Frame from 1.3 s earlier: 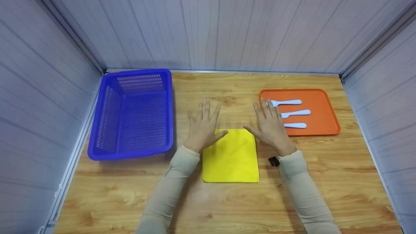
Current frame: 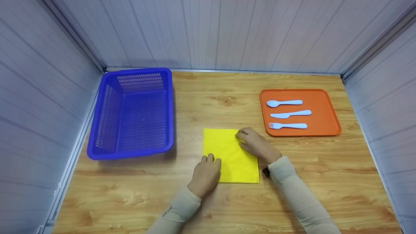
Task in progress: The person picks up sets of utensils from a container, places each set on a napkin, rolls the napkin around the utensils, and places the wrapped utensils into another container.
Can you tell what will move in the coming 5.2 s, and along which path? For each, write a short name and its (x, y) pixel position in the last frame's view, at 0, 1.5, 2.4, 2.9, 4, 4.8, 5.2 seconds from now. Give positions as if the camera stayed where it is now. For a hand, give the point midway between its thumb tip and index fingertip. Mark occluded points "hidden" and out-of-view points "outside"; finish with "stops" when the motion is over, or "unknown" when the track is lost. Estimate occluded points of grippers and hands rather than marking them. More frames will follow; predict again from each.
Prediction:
yellow napkin: (231, 155) (228, 133) stops
white plastic fork: (288, 125) (288, 125) (288, 125) (288, 125) (261, 106) (223, 115) (222, 116)
left hand: (214, 165) (210, 130) (247, 128) (264, 134) (223, 130) (210, 139) (209, 140)
right hand: (235, 138) (242, 130) (271, 120) (284, 124) (261, 111) (220, 115) (221, 117)

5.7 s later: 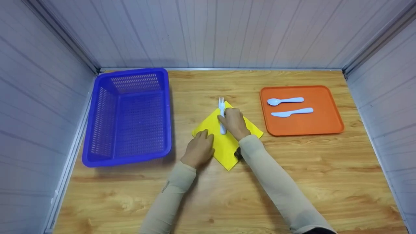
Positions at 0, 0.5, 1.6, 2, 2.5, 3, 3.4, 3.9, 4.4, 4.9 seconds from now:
white plastic knife: (292, 112) (292, 112) (292, 113) (292, 112) (276, 106) (244, 109) (232, 114) (228, 114) stops
left hand: (209, 141) (224, 133) (268, 135) (268, 135) (241, 131) (210, 135) stops
right hand: (219, 117) (235, 110) (290, 112) (290, 111) (275, 109) (241, 109) (231, 116) (226, 115) stops

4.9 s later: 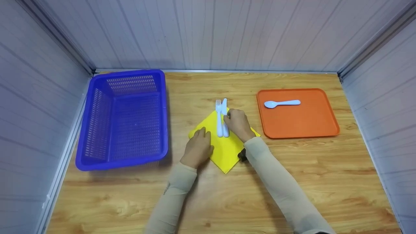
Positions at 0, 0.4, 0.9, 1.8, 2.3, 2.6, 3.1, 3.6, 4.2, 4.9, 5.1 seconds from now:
white plastic spoon: (282, 103) (282, 103) (282, 103) (279, 102) (248, 109) (233, 116) (229, 118) (230, 118) (232, 114) stops
left hand: (208, 138) (235, 133) (263, 136) (249, 135) (210, 135) (207, 140) (207, 140) (207, 141) (211, 152) (210, 150) (205, 144)
right hand: (224, 116) (250, 103) (279, 102) (276, 102) (245, 107) (232, 114) (227, 116) (229, 117) (234, 143) (233, 147) (233, 144)

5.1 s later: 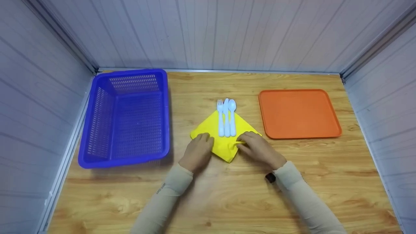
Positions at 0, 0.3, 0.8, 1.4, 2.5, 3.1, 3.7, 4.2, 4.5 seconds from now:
yellow napkin: (226, 137) (226, 134) (225, 131) (226, 126) (225, 124) stops
left hand: (207, 143) (204, 139) (204, 132) (203, 128) (227, 132) stops
right hand: (234, 143) (235, 140) (240, 132) (240, 126) (241, 124) (241, 123) (245, 130) (235, 127) (234, 126)

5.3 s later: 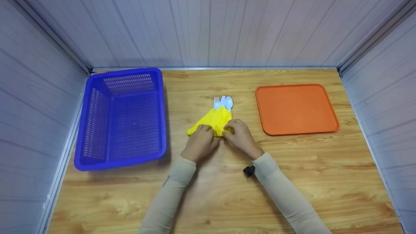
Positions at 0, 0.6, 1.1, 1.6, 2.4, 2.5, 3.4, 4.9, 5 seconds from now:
yellow napkin: (216, 122) (215, 122) (215, 122) (214, 122) (219, 121) (221, 120) (224, 120) stops
left hand: (213, 135) (198, 130) (197, 127) (197, 125) (211, 126) (215, 126) (226, 130) (219, 128) (219, 127)
right hand: (222, 129) (219, 131) (218, 130) (218, 131) (219, 129) (220, 129) (229, 121) (232, 126) (232, 126)

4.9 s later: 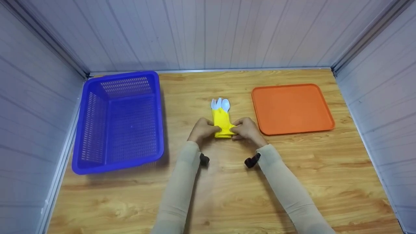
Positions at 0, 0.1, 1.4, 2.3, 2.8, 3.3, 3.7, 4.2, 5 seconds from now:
yellow napkin: (222, 124) (222, 123) (221, 124) (222, 121) (223, 120) (226, 122) (226, 122) (222, 123) (149, 97)
white plastic fork: (214, 105) (213, 106) (206, 100) (208, 106) (209, 100) (216, 98) (216, 97) (212, 98) (135, 68)
white plastic knife: (219, 103) (218, 104) (213, 93) (213, 98) (217, 93) (226, 92) (225, 93) (222, 93) (144, 63)
white plastic spoon: (226, 105) (225, 106) (223, 95) (221, 95) (227, 93) (236, 95) (235, 95) (231, 95) (154, 67)
left hand: (217, 129) (217, 128) (217, 127) (223, 126) (221, 125) (223, 127) (225, 126) (221, 126) (150, 103)

